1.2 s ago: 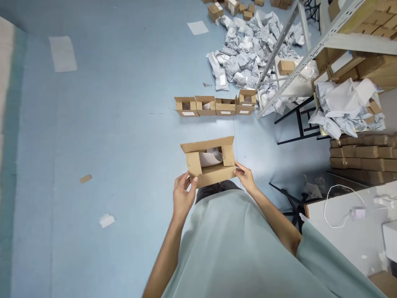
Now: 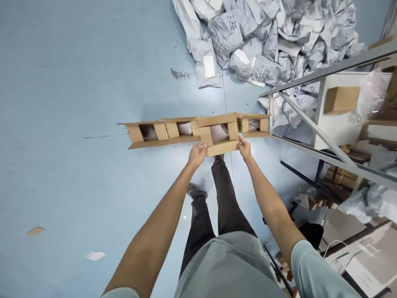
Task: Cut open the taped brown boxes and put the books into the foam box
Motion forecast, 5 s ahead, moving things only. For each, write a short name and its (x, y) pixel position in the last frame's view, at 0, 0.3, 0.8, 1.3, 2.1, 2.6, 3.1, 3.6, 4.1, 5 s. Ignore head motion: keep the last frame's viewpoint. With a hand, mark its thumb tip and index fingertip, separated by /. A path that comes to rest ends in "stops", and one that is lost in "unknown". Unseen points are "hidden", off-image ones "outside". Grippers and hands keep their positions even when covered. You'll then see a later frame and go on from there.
left hand: (206, 144)/(206, 143) (211, 137)/(209, 134) (210, 146)/(204, 139) (264, 254)/(255, 227) outside outside outside outside outside outside/(334, 291)
right hand: (236, 142)/(236, 134) (232, 137)/(232, 129) (235, 143)/(240, 138) (284, 240)/(281, 222) outside outside outside outside/(327, 295) outside outside

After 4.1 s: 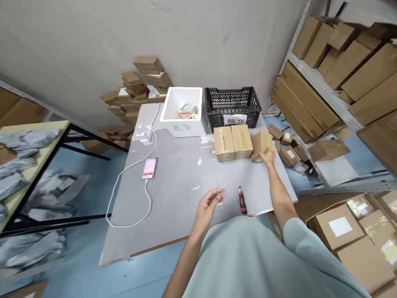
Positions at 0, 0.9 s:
taped brown box: (262, 145) (165, 214)
left hand: (221, 194)/(221, 192) (141, 220)/(141, 212)
right hand: (260, 154)/(268, 149) (182, 230)/(172, 212)

